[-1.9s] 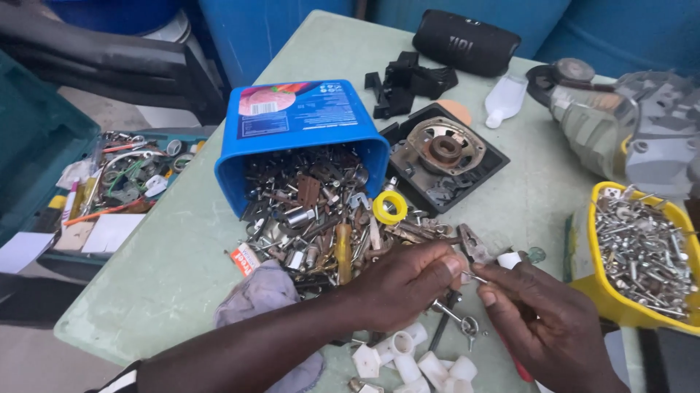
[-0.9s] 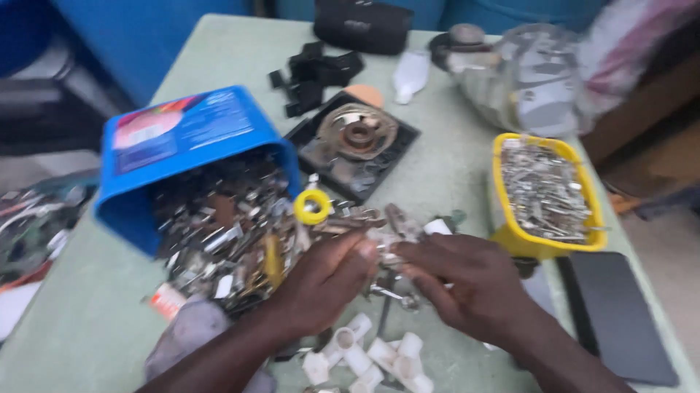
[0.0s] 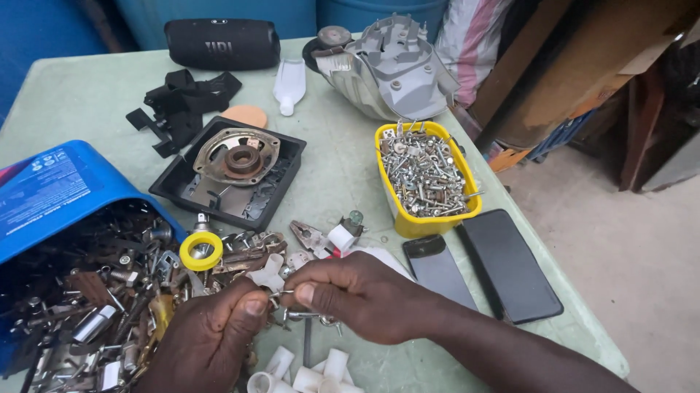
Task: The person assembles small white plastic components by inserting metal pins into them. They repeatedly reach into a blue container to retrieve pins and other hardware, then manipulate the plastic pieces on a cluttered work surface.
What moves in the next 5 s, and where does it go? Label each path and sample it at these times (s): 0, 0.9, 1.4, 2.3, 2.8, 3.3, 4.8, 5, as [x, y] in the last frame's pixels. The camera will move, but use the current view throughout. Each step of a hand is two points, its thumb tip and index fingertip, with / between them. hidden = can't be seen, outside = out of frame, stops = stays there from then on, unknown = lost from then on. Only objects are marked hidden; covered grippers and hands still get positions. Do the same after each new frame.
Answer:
small screwdriver with amber handle: [306, 298] [323, 288] hidden hidden hidden [313, 289] hidden hidden
thin silver screw: [281, 293] [280, 298] [281, 303] [282, 307] [283, 310] [280, 302] [281, 290] [293, 303]
left hand: [260, 294]/[254, 332] [263, 297]/[247, 335] [265, 308]/[276, 327] [272, 308]/[271, 332] [285, 324]/[290, 303] [271, 305]/[272, 319] [257, 301]/[273, 295] [257, 311]/[270, 314]
right hand: [300, 291]/[285, 302] [297, 302]/[293, 297] [300, 298]/[294, 315] [296, 318]/[295, 299] [301, 301]/[307, 309] [295, 305]/[297, 305] [314, 290]/[290, 303] [320, 299]/[298, 306]

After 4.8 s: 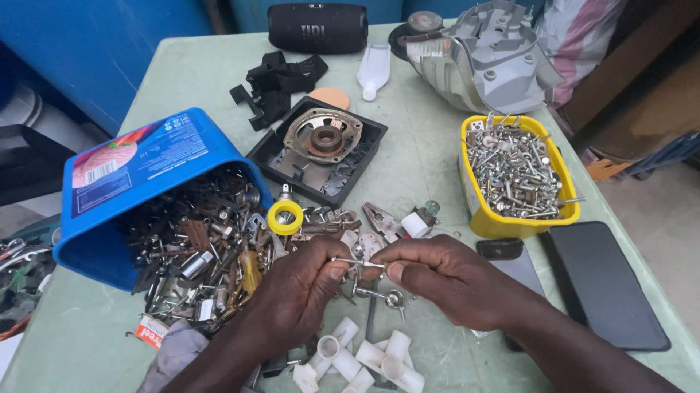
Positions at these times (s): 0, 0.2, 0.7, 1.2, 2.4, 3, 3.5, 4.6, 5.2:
thin silver screw: [359, 262] [369, 276] [359, 277] [356, 272] [358, 267] [352, 258] [359, 261] [342, 254] hidden
left hand: [339, 267]/[350, 265] [338, 276]/[345, 283] [334, 276]/[333, 294] [325, 271]/[322, 294] [330, 266]/[336, 285] [326, 259]/[328, 292] [333, 259]/[332, 294] [329, 254]/[342, 282] [348, 270]/[360, 269]
right hand: [391, 267]/[364, 276] [395, 277]/[372, 280] [395, 283]/[365, 279] [395, 280]/[373, 283] [390, 267]/[383, 281] [378, 268]/[378, 253] [391, 263]/[372, 264] [386, 264]/[383, 253] [366, 271]/[367, 271]

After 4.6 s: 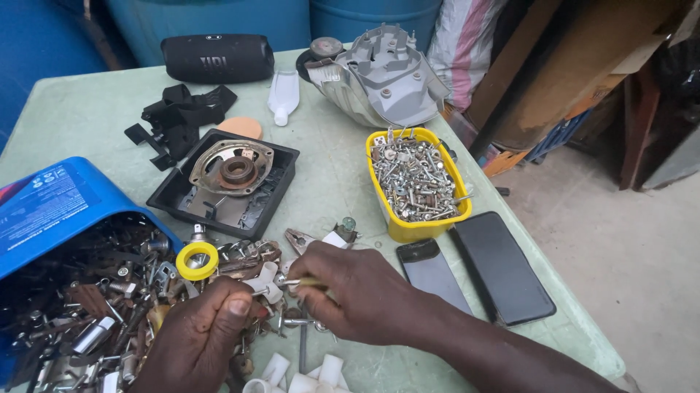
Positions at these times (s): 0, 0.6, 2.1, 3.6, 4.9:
small screwdriver with amber handle: [310, 283] [316, 284] [322, 282] [316, 286] [314, 304]
thin silver screw: [260, 291] hidden [274, 298] hidden hidden
left hand: [244, 295]/[265, 321] [262, 309]/[280, 303] [267, 311]/[269, 307] outside outside
right hand: [302, 294]/[298, 283] [283, 306]/[285, 305] [289, 303]/[291, 299] [300, 300]/[307, 292] [293, 327]/[298, 319]

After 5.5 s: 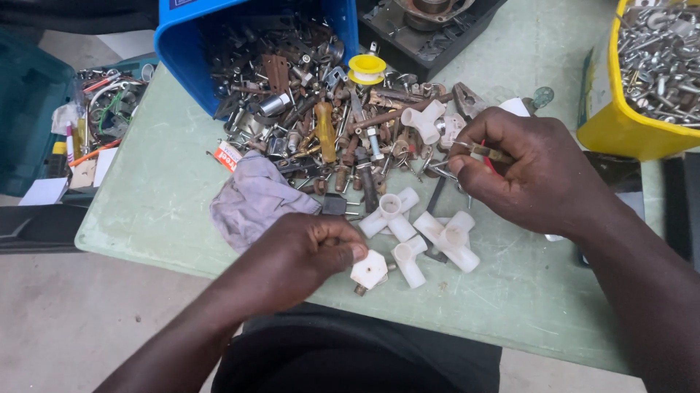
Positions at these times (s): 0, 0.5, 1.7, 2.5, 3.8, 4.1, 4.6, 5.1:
white pentagonal plastic cover: [369, 269] [371, 273] [372, 273] [375, 268] [342, 260] [331, 249] [350, 272] [366, 266]
small screwdriver with amber handle: [488, 152] [485, 157] [482, 162] [477, 168] [479, 174] [480, 181] [491, 241] [499, 285]
left hand: [364, 249]/[371, 258] [364, 250]/[367, 261] [375, 293]/[371, 250] [367, 286]/[377, 242] [346, 282]/[329, 249] [335, 274]/[317, 235] [351, 296]/[351, 251] [359, 287]/[371, 256]
right hand: [454, 166]/[461, 159] [454, 171]/[461, 161] [451, 175]/[458, 163] [449, 183]/[452, 172] [451, 190]/[453, 178] [457, 197]/[450, 187] [459, 245]/[447, 237] [472, 282]/[462, 276]

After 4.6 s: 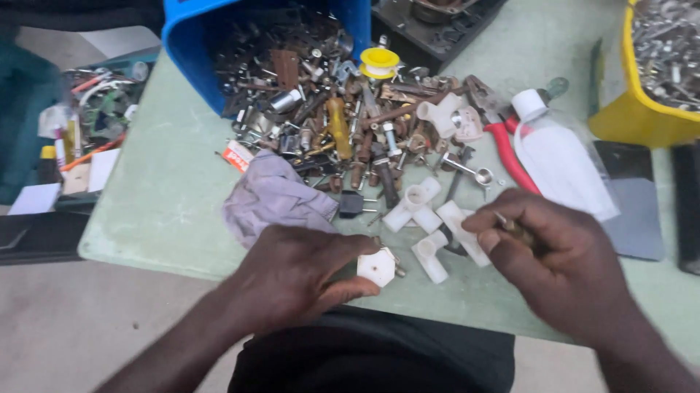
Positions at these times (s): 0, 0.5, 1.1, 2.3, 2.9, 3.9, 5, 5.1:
white pentagonal plastic cover: [375, 267] [386, 262] [388, 264] [391, 273] [400, 271] [383, 259] stops
small screwdriver with amber handle: [516, 230] [522, 275] [443, 312] [432, 299] [431, 308] [410, 290] hidden hidden
thin silver screw: hidden hidden hidden hidden [410, 282] [395, 267] stops
left hand: [376, 292]/[373, 246] [382, 282]/[391, 251] [387, 291]/[386, 245] [386, 280]/[390, 281] [338, 249]/[349, 253] [374, 247]/[359, 254] [378, 257]/[363, 254] [379, 259]/[367, 246]
right hand: [484, 236]/[470, 228] [495, 273]/[483, 267] [420, 304]/[409, 271] [405, 305]/[409, 260] [405, 296]/[418, 257] [384, 276]/[394, 238] [388, 285]/[395, 254] [387, 289]/[396, 253]

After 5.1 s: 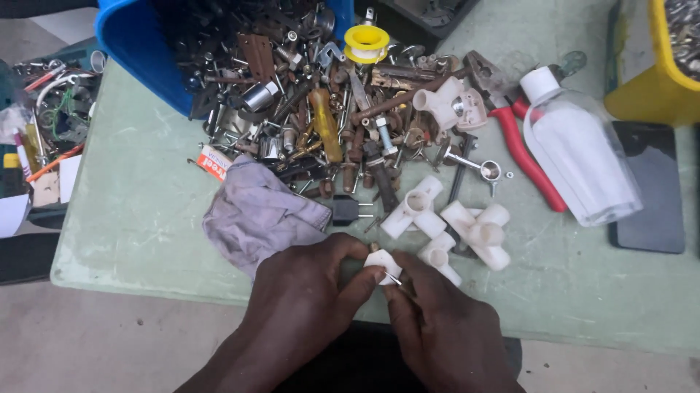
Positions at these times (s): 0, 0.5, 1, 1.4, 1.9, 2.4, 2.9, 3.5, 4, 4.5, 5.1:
white pentagonal plastic cover: [382, 267] [376, 266] [378, 265] [354, 256] [357, 254] [362, 267] [367, 267] [336, 250] [342, 254] [293, 188] [315, 189]
coaxial splitter body with metal connectors: [378, 260] [370, 264] [372, 260] [350, 247] [352, 247] [357, 260] [363, 261] [334, 243] [338, 244] [291, 176] [313, 179]
small screwdriver with amber handle: hidden hidden hidden [450, 314] [421, 314] [431, 306] [427, 303] [432, 321] [461, 308] [561, 244] [561, 227]
thin silver screw: [394, 278] [383, 287] [390, 282] [380, 280] [363, 275] [375, 272] [376, 270] [380, 274] [420, 259] hidden hidden
left hand: [378, 271]/[364, 255] [368, 285]/[355, 269] [365, 276]/[370, 258] [353, 272]/[338, 267] [357, 272]/[346, 261] [350, 274]/[342, 248] [353, 270]/[345, 256] [338, 264]/[325, 242] [342, 267]/[336, 253] [300, 200]/[297, 179] [318, 203]/[313, 188]
right hand: [388, 300]/[395, 259] [388, 299]/[382, 273] [389, 293]/[388, 268] [403, 309]/[404, 297] [368, 310]/[371, 291] [382, 298]/[383, 289] [384, 292]/[387, 285] [396, 301]/[383, 290] [431, 287]/[425, 275] [524, 224]/[524, 214] [528, 210]/[530, 204]

